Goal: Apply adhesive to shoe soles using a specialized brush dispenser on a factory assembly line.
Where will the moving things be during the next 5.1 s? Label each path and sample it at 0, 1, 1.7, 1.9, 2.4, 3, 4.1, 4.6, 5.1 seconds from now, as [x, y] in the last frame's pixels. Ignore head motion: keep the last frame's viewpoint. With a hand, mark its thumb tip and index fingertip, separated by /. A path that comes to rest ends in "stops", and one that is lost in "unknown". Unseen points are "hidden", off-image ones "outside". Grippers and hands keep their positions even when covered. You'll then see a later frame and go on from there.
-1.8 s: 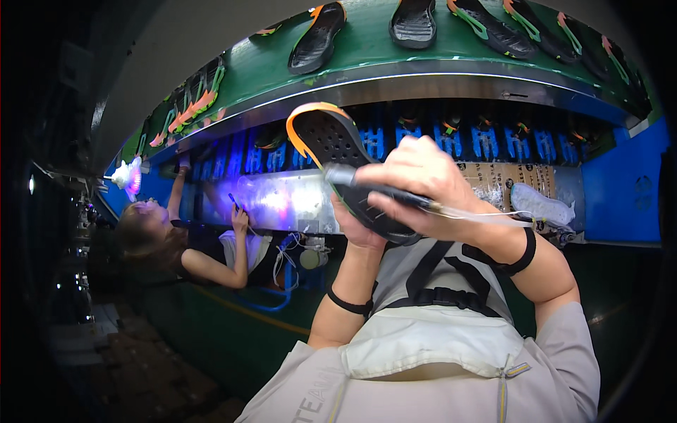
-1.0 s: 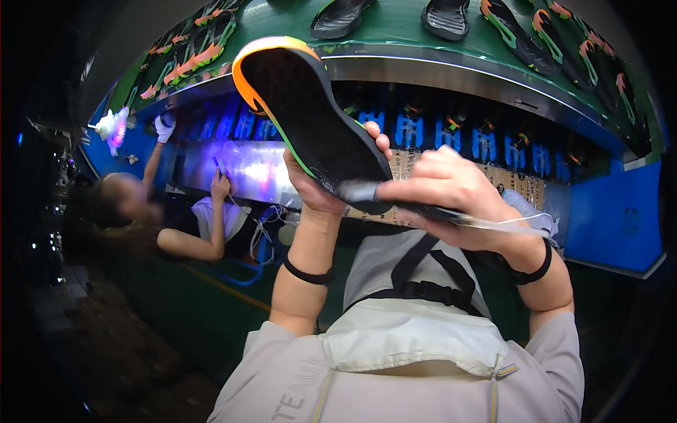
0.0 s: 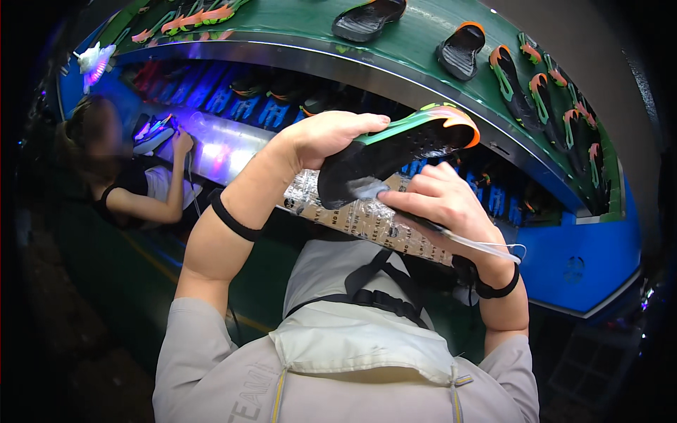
brush dispenser with tube: [415, 217] [430, 198] [436, 195] [436, 195] [427, 186] [429, 169] [376, 152] [379, 158] [374, 189]
black sole with orange-green trim: [397, 153] [299, 17] [310, 12] stops
black sole with orange-green trim: [224, 10] [224, 10] [224, 10] [220, 14] [211, 25] [296, 124] [364, 173] [343, 158] [309, 112]
left hand: [382, 120]/[394, 139] [258, 25]/[315, 23] outside [223, 4]/[219, 4] [211, 16]/[200, 20] [295, 123]/[313, 112] [325, 143]/[369, 140] [300, 127]/[347, 119] [260, 93]/[334, 92]
right hand: [398, 239]/[383, 215] [415, 207]/[413, 183] [427, 203]/[428, 184] [428, 203]/[429, 185] [422, 196]/[422, 179] [419, 171]/[416, 162] [364, 156]/[364, 137] [367, 169]/[362, 147] [356, 204]/[348, 176]

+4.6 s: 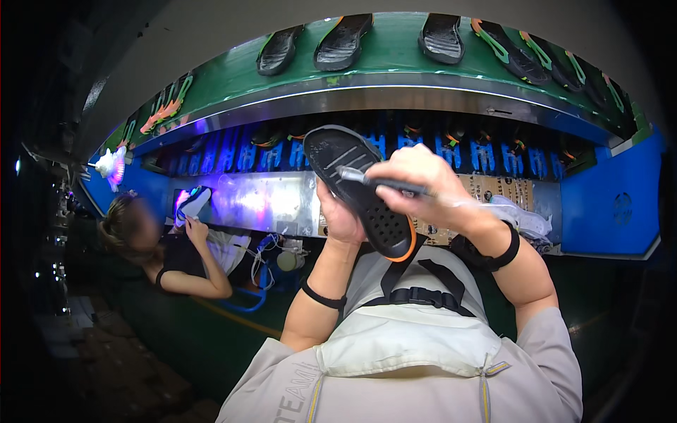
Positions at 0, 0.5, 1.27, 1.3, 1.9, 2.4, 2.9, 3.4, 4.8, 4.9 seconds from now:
brush dispenser with tube: [391, 184] [392, 220] [411, 200] [410, 203] [415, 189] [418, 189] [374, 184] [349, 171] [364, 223] [375, 239]
black sole with orange-green trim: [360, 192] [305, 174] [369, 151] [375, 149] [319, 162] [364, 216] [359, 183] [354, 187] [299, 151] [299, 154]
left hand: [313, 173]/[353, 149] [260, 160]/[326, 134] [379, 91]/[408, 117] [390, 93]/[412, 124] [319, 120]/[356, 122] [349, 215]/[376, 214] [347, 190]/[375, 175] [334, 191]/[364, 171] [279, 175]/[331, 144] [273, 176]/[327, 141]
right hand: [384, 198]/[371, 180] [381, 239]/[363, 217] [404, 221]/[378, 206] [404, 215]/[377, 198] [408, 202]/[394, 186] [405, 194]/[402, 190] [365, 186]/[365, 174] [344, 177]/[337, 156] [361, 225]/[344, 214] [368, 249]/[352, 239]

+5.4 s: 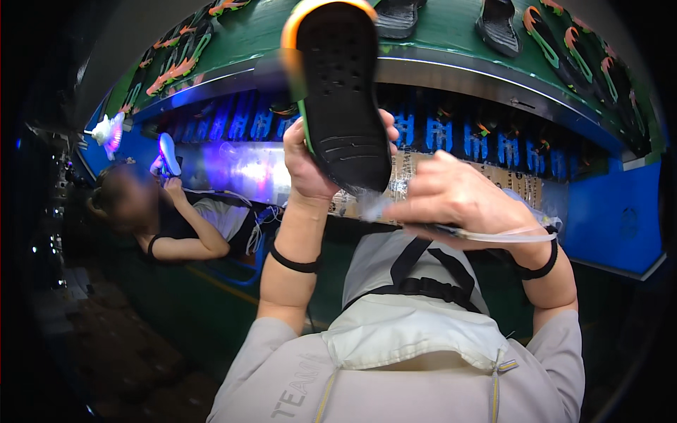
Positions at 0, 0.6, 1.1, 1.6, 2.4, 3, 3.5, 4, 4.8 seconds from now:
brush dispenser with tube: [423, 224] [442, 202] [462, 156] [481, 181] [469, 175] [423, 144] [458, 168] [460, 171] [438, 173]
black sole with orange-green trim: [341, 95] [419, 127] [393, 132] [326, 112] hidden hidden hidden [261, 24] [261, 24]
left hand: [290, 118]/[369, 99] [391, 102]/[413, 111] [367, 111]/[390, 124] [287, 108]/[339, 94] [287, 41]/[276, 37] [199, 56]/[193, 53] [166, 80]/[159, 80] [361, 193]/[367, 176] [331, 304]/[328, 303]
right hand: [415, 239]/[395, 222] [430, 217]/[410, 199] [454, 166]/[440, 146] [470, 194]/[464, 171] [466, 189]/[467, 171] [432, 151]/[434, 144] [462, 160]/[459, 158] [468, 164]/[457, 163] [444, 175]/[444, 173]

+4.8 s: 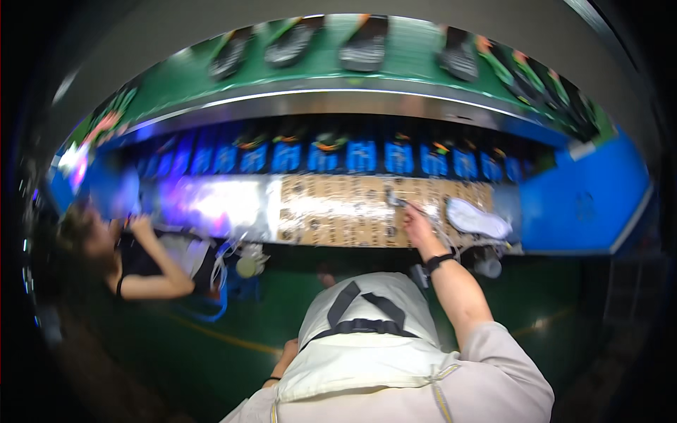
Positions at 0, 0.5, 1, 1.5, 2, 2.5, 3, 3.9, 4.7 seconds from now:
brush dispenser with tube: [408, 207] [397, 216] [392, 214] [390, 217] [414, 247] [414, 240] [458, 250] [463, 258] [466, 262]
left hand: [306, 336]/[303, 336] [274, 285]/[275, 282] [305, 274]/[306, 276] [310, 274]/[309, 276] [319, 274]/[315, 276] [314, 284]/[311, 284] [309, 177]/[310, 170] [315, 69]/[317, 76] [316, 71]/[312, 73]
right hand: [414, 209]/[414, 207] [397, 212]/[394, 209] [385, 209]/[382, 205] [387, 216]/[384, 212] [411, 251]/[408, 242] [414, 245]/[409, 234] [454, 251]/[450, 239] [458, 257]/[456, 244] [462, 265]/[460, 251]

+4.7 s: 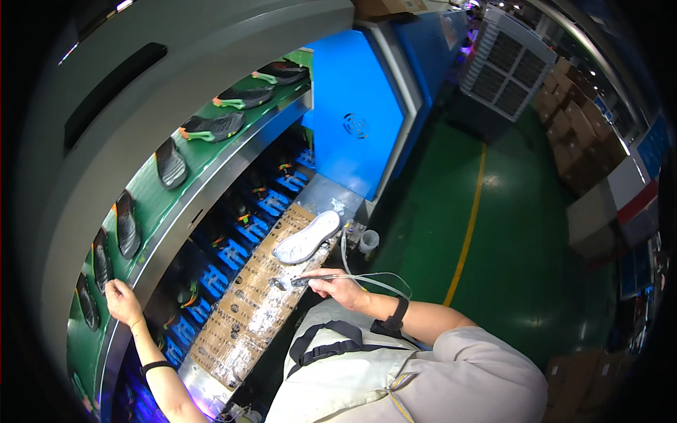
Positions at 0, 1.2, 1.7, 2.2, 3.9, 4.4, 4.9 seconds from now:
brush dispenser with tube: [314, 278] [304, 290] [307, 292] [306, 291] [304, 293] stops
right hand: [313, 284]/[303, 277] [308, 293]/[299, 287] [302, 297]/[293, 290] [301, 296]/[292, 289] [300, 299]/[290, 292] stops

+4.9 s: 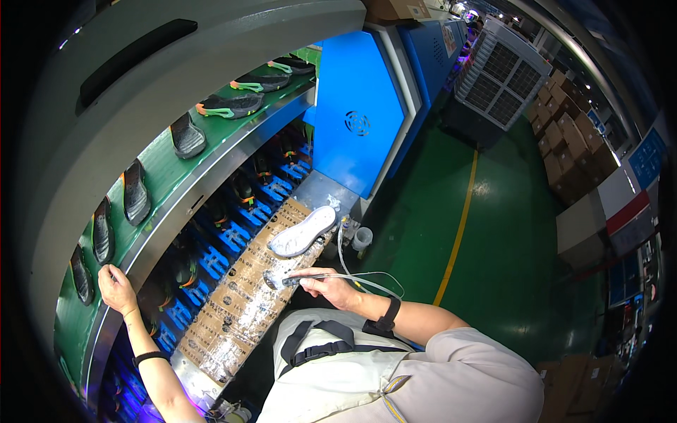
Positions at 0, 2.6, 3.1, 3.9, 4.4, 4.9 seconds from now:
brush dispenser with tube: [306, 278] [338, 279] [335, 280] stops
right hand: [302, 283]/[292, 277] [338, 280]/[331, 272] [337, 282]/[329, 274] [333, 278]/[324, 270] stops

